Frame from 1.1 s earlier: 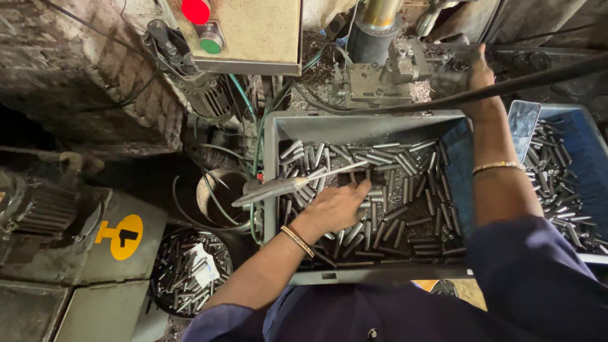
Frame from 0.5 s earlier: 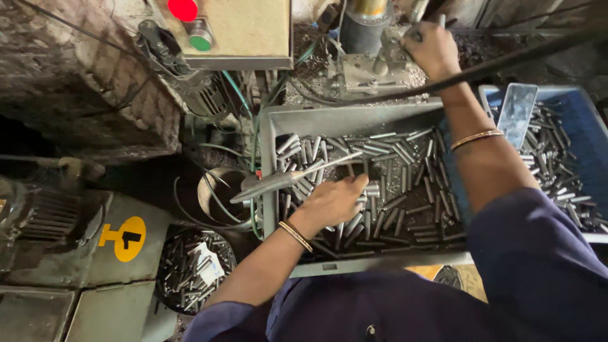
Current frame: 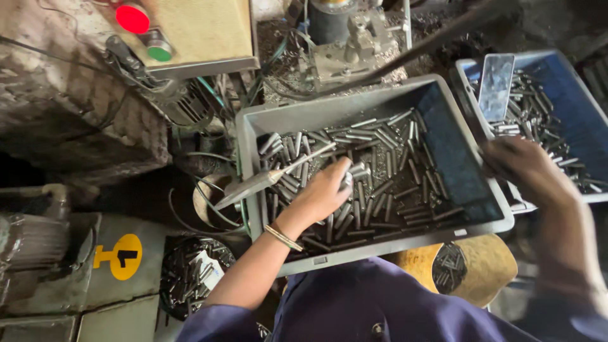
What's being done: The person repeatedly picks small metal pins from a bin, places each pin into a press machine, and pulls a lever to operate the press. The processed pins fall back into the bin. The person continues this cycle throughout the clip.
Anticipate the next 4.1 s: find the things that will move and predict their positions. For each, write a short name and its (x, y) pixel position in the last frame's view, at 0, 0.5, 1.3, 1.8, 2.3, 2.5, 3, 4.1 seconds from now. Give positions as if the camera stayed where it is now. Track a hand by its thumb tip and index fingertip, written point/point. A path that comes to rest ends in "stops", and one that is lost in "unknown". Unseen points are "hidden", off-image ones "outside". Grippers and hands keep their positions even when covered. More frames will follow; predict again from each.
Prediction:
small bunch of steel pins: (354, 173) (356, 172) (347, 199) hidden hidden hidden hidden hidden
small steel pin: hidden hidden (394, 18) (377, 30) hidden hidden hidden hidden
left hand: (352, 185)/(348, 165) (358, 183)/(354, 167) (342, 207)/(350, 192) (361, 211)/(368, 193) (215, 77)/(198, 54) (213, 84)/(200, 62) (220, 87)/(212, 76) (247, 128)/(241, 110)
right hand: (492, 150)/(486, 155) (526, 193)/(528, 180) (384, 32)/(397, 7) (374, 31)/(377, 26) outside outside/(421, 7) outside (409, 34)/outside

